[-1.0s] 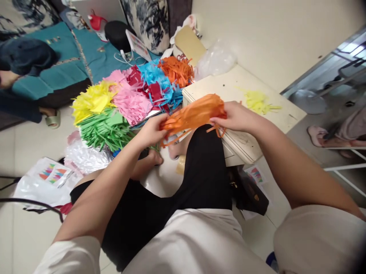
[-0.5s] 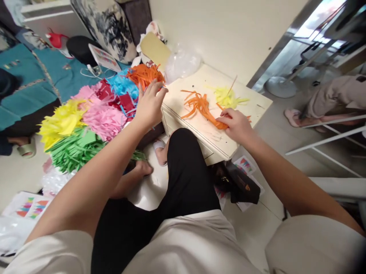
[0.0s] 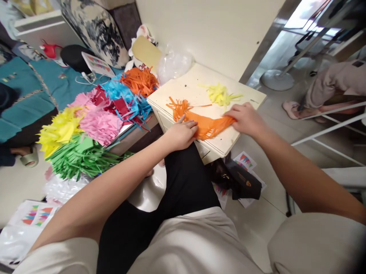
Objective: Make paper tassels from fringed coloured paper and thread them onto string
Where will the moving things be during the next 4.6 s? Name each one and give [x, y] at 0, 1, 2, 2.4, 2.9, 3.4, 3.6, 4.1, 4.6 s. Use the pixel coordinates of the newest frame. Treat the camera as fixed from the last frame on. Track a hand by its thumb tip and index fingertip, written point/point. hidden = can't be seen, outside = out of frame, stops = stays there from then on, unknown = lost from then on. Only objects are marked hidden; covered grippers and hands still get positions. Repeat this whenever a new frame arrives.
left hand: [194, 137]/[197, 129] [193, 131]/[196, 129] [195, 138]/[198, 133] [194, 138]/[199, 132] [192, 131]/[192, 133] [192, 124]/[192, 123] [194, 124]/[194, 118] [199, 124]/[197, 118] [198, 131]/[198, 124]
right hand: [232, 120]/[223, 117] [213, 142]/[208, 138] [213, 133]/[209, 126] [227, 125]/[229, 121] [204, 139]/[204, 138] [211, 124]/[215, 129] stops

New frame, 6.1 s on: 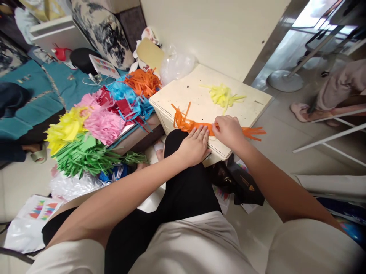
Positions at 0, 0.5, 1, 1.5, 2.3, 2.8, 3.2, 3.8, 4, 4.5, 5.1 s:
left hand: [209, 148]/[207, 130] [203, 145]/[206, 128] [198, 139]/[202, 125] [195, 133]/[199, 130] [195, 124]/[194, 126] [194, 123]/[193, 126] [194, 122]/[197, 123] [193, 131]/[198, 129] [193, 132]/[196, 130] [194, 130]/[195, 134] [193, 128]/[192, 130]
right hand: [215, 125]/[214, 127] [209, 139]/[205, 130] [210, 139]/[209, 130] [206, 137]/[208, 135] [214, 127]/[218, 133] [215, 127]/[217, 133] [214, 127]/[216, 131] [207, 135]/[205, 125] [209, 134]/[209, 126] [209, 135]/[209, 137] [211, 130]/[215, 135]

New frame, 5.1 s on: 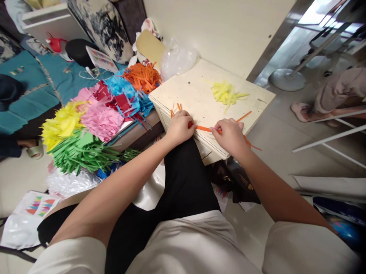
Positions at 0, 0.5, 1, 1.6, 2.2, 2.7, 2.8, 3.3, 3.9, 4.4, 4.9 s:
orange fringed paper sheet: [203, 129] [203, 128] [203, 129] [202, 129] [203, 128] [201, 127] [202, 128] [199, 143] [125, 155] [98, 158] [111, 158]
left hand: [194, 126]/[193, 128] [192, 126]/[195, 126] [190, 127]/[195, 131] [192, 123]/[193, 127] [192, 124]/[191, 125] [192, 125]/[197, 129] [192, 128]/[198, 131] [193, 141]/[195, 145] [118, 145]/[127, 142] [81, 147]/[96, 145] [95, 148]/[105, 144]
right hand: [213, 129]/[217, 134] [213, 128]/[212, 130] [208, 135]/[207, 136] [210, 130]/[210, 135] [211, 130]/[215, 134] [212, 133]/[204, 134] [209, 135]/[204, 135] [203, 143]/[202, 147] [101, 145]/[122, 133] [80, 147]/[93, 133] [93, 147]/[104, 138]

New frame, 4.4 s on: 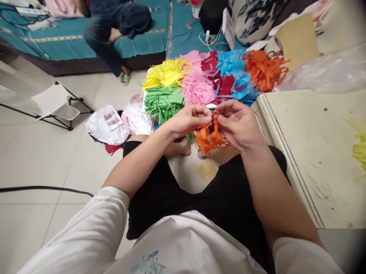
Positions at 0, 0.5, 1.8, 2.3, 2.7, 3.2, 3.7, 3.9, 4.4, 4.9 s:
orange fringed paper sheet: [210, 134] [214, 140] [208, 146] [213, 142] [213, 144] [214, 146] [210, 147] [207, 148] [212, 137] [212, 144]
left hand: [218, 119]/[212, 120] [221, 126]/[214, 123] [222, 133]/[219, 135] [226, 137]/[220, 138] [223, 138]/[218, 130] [231, 142]/[216, 137] [231, 137]/[217, 132] [228, 138]/[215, 134] [220, 135]/[217, 133] [223, 134]/[218, 135]
right hand: [214, 118]/[219, 109] [216, 123]/[218, 117] [221, 133]/[220, 128] [216, 129]/[221, 131] [223, 124]/[223, 127] [225, 121]/[223, 127] [221, 126]/[223, 128] [218, 128]/[224, 130] stops

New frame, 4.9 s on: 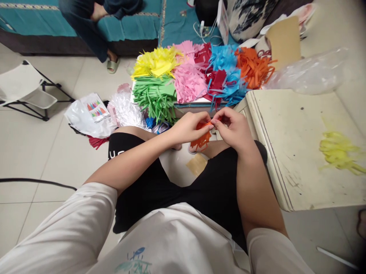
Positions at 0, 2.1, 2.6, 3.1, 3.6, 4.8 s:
orange fringed paper sheet: [202, 137] [192, 147] [196, 146] [191, 142] [184, 127] [190, 129]
left hand: [213, 127]/[208, 128] [197, 145]/[199, 145] [199, 144]/[200, 145] [197, 134]/[202, 137] [191, 122]/[195, 124] [200, 120]/[198, 123]

